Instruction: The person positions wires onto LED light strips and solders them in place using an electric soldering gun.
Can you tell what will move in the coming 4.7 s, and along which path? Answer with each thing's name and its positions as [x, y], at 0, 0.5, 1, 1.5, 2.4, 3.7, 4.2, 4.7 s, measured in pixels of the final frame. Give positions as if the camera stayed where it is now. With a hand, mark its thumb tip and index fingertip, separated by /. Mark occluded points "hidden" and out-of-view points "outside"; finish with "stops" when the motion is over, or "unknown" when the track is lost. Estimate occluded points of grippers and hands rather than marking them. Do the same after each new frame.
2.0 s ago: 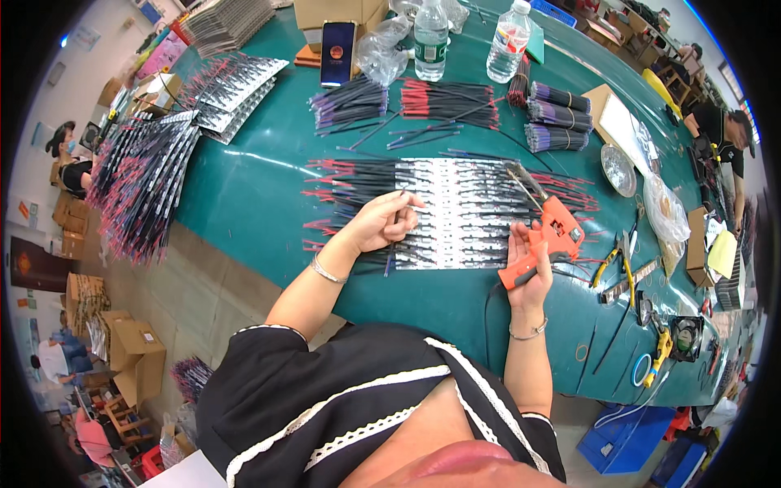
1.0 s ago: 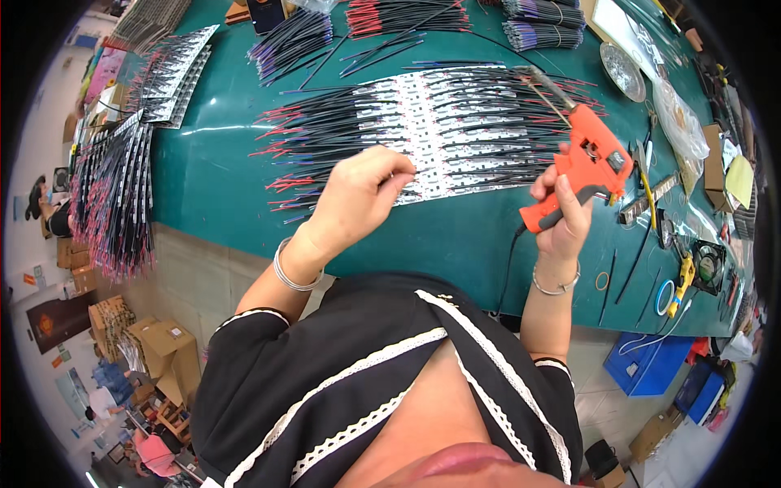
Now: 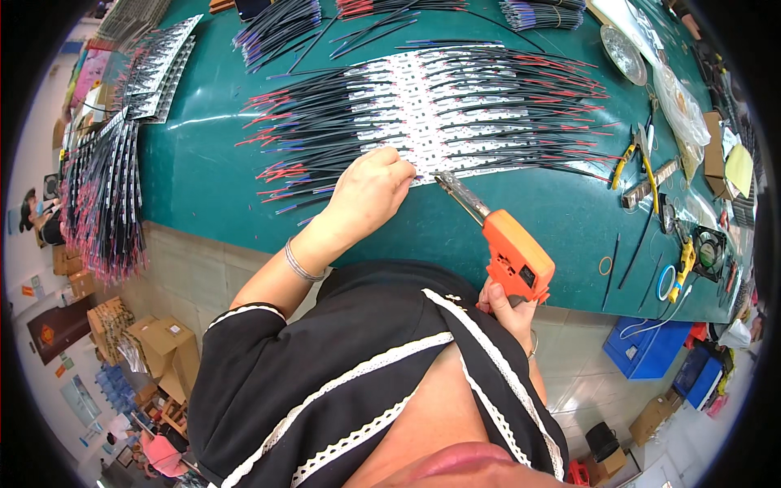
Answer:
orange soldering gun: [515, 253] [504, 250] [499, 249] [519, 255] [504, 256] [561, 239] [569, 230] [578, 225]
single black wire with purple tips: [317, 216] [317, 215] [317, 217] [317, 216] [318, 216] [352, 200] stops
bunch of black wires with purple tips: [276, 27] [276, 27] [276, 27] [276, 27] [276, 27] [276, 18] [271, 17] [191, 47]
left hand: [407, 178]/[408, 174] [408, 181]/[409, 177] [408, 181]/[409, 178] [408, 181]/[407, 177] [412, 183]/[410, 182] [282, 31]/[279, 11] [276, 19]/[265, 12] [196, 36]/[196, 32]
right hand: [493, 282]/[490, 281] [482, 284]/[483, 269] [476, 281]/[481, 265] [491, 290]/[498, 266] [478, 288]/[483, 269] [533, 264]/[532, 238] [538, 252]/[539, 227] [549, 246]/[550, 221]

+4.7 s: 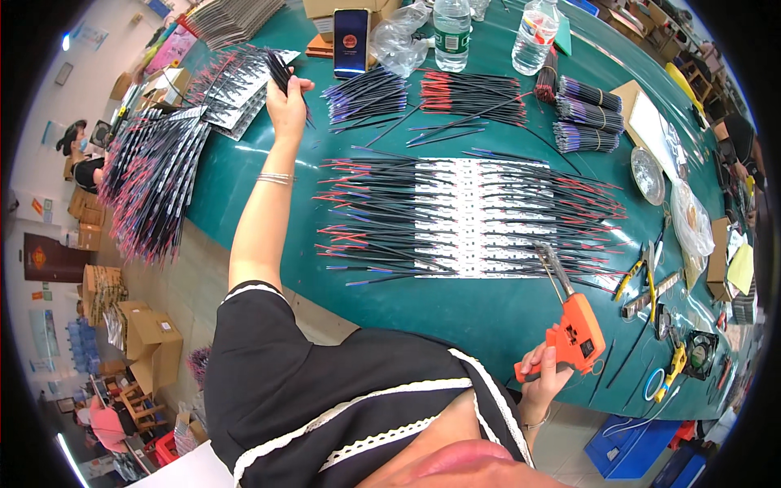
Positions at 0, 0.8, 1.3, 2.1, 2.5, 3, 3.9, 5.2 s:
orange soldering gun: [578, 329] [566, 322] [534, 338] [515, 330] [508, 330] [522, 337] [509, 338] [521, 323]
bunch of black wires with purple tips: [286, 83] [452, 241] [441, 248] [449, 251] [455, 251] [453, 248] [456, 255] [445, 233]
left hand: [294, 75]/[293, 71] [457, 251]/[457, 236] [443, 255]/[434, 246] [445, 257]/[444, 246] [446, 256]/[444, 249] [445, 254]/[442, 247] [445, 260]/[443, 253] [450, 241]/[440, 233]
right hand: [551, 345]/[556, 324] [533, 348]/[540, 319] [508, 361]/[507, 347] [488, 354]/[492, 341] [484, 352]/[491, 342] [494, 360]/[502, 341] [481, 360]/[488, 347] [494, 345]/[498, 331]

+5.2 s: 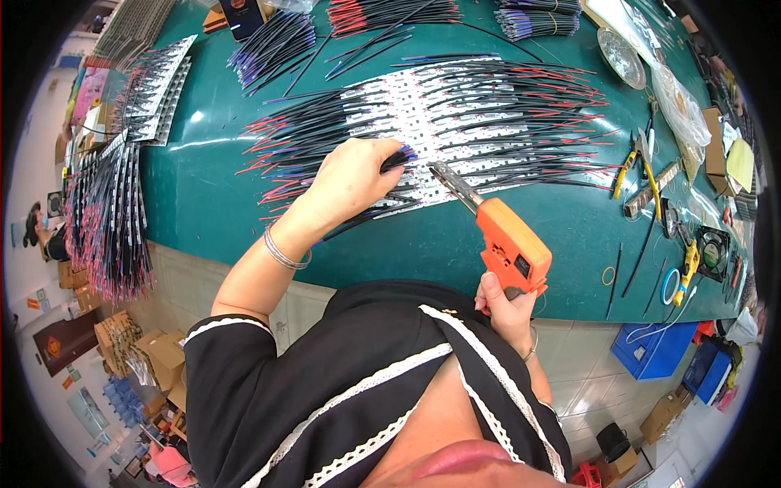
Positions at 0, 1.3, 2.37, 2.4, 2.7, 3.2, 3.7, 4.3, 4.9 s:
orange soldering gun: [510, 243] [507, 243] [497, 244] [501, 244] [520, 241] [521, 221] [501, 220] [488, 223] [501, 227]
bunch of black wires with purple tips: [389, 162] [400, 166] [406, 170] [406, 170] [405, 170] [378, 151] [387, 152] [395, 152] [400, 149]
left hand: [403, 169]/[389, 162] [401, 174]/[396, 163] [403, 179]/[398, 170] [402, 179]/[398, 170] [403, 178]/[398, 168] [394, 156]/[391, 145] stops
right hand: [484, 275]/[486, 256] [479, 275]/[486, 257] [475, 275]/[479, 261] [477, 273]/[480, 261] [494, 270]/[492, 256] [492, 255]/[492, 234] [479, 251]/[480, 246] [466, 253]/[474, 239] [474, 259]/[481, 244]

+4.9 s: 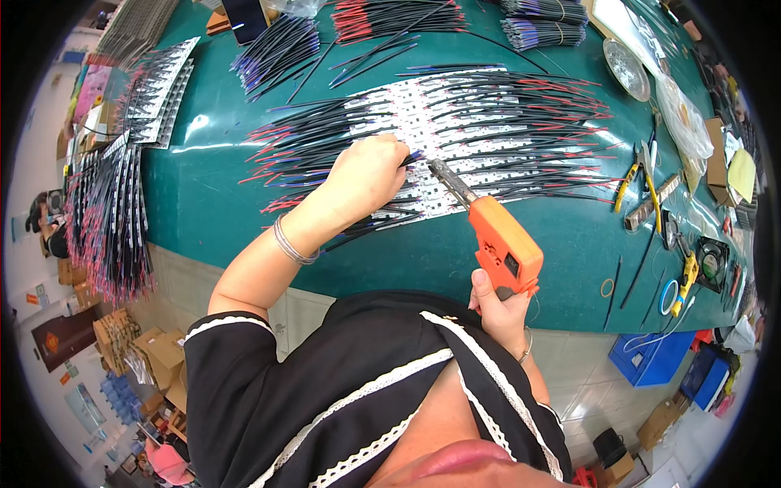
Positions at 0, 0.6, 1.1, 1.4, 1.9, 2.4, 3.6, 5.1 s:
orange soldering gun: [503, 240] [497, 238] [496, 245] [510, 242] [518, 219] [502, 219] [501, 226] [525, 222]
bunch of black wires with purple tips: [404, 160] [404, 164] [409, 167] [403, 165] [381, 135] [390, 153] [398, 154] [403, 153]
left hand: [401, 169]/[395, 161] [404, 170]/[397, 164] [403, 177]/[399, 169] [405, 173]/[399, 165] [393, 142]/[397, 131] [399, 156]/[393, 147] [400, 161]/[396, 150] [402, 162]/[401, 151]
right hand: [475, 271]/[482, 257] [474, 267]/[476, 263] [467, 277]/[475, 262] [482, 273]/[487, 253] [490, 252]/[492, 233] [479, 251]/[480, 240] [471, 257]/[481, 238] [496, 249]/[495, 244]

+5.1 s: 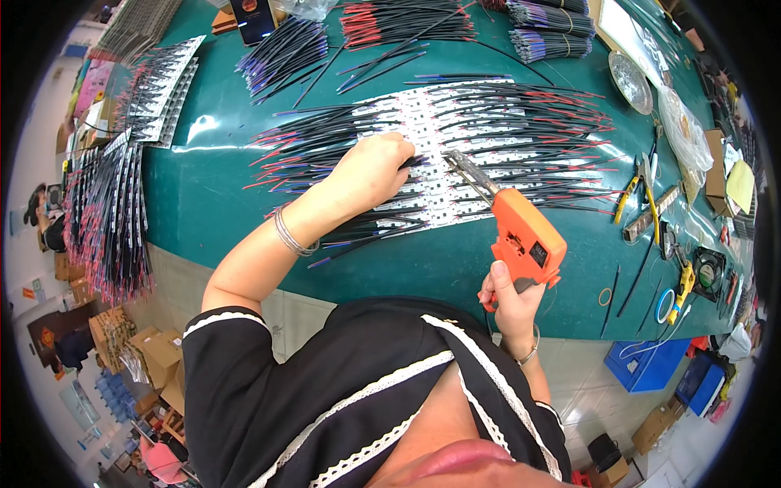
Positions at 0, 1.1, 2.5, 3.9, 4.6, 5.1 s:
orange soldering gun: [526, 234] [643, 123] [646, 149] hidden hidden [637, 172]
bunch of black wires with purple tips: [406, 162] [235, 97] [382, 136] [375, 143] [377, 134] [379, 142]
left hand: [406, 172]/[404, 160] [235, 99]/[235, 95] [373, 162]/[370, 150] [379, 159]/[370, 147] [379, 152]/[369, 139] [377, 159]/[371, 146]
right hand: [496, 260]/[496, 255] [627, 166]/[617, 173] [631, 168]/[620, 191] [621, 168]/[610, 177] [620, 161]/[609, 173] [618, 166]/[613, 181]

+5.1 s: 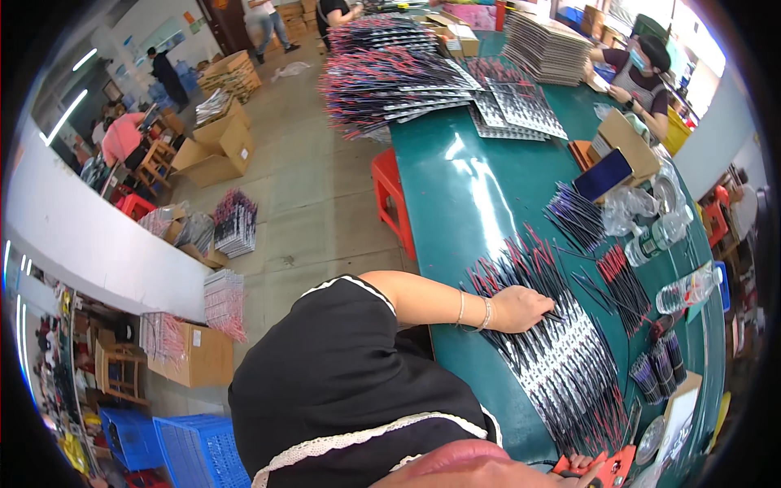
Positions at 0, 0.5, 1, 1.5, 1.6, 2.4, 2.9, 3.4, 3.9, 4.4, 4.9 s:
orange soldering gun: [614, 468] [613, 467] [611, 466] [609, 464] [607, 468] [611, 458] [609, 456] [596, 457] [548, 425] [545, 415] [540, 408]
bunch of black wires with purple tips: [549, 315] [548, 316] [545, 318] [536, 316] [538, 317] [530, 321] [559, 297] [569, 315] [557, 325] stops
left hand: [536, 319]/[545, 310] [537, 321]/[546, 311] [535, 323]/[545, 314] [530, 319]/[541, 313] [531, 320]/[541, 314] [524, 321]/[537, 319] [555, 301]/[560, 298] [565, 327]/[566, 318] [553, 331]/[554, 322] stops
right hand: [610, 458]/[598, 463] [602, 463]/[604, 451] [602, 463]/[597, 455] [597, 461]/[594, 455] [594, 464]/[597, 456] [596, 455]/[598, 446] [596, 454]/[599, 443] [576, 453]/[585, 441] [525, 419]/[528, 414] [523, 411]/[522, 413] [517, 404]/[527, 406]

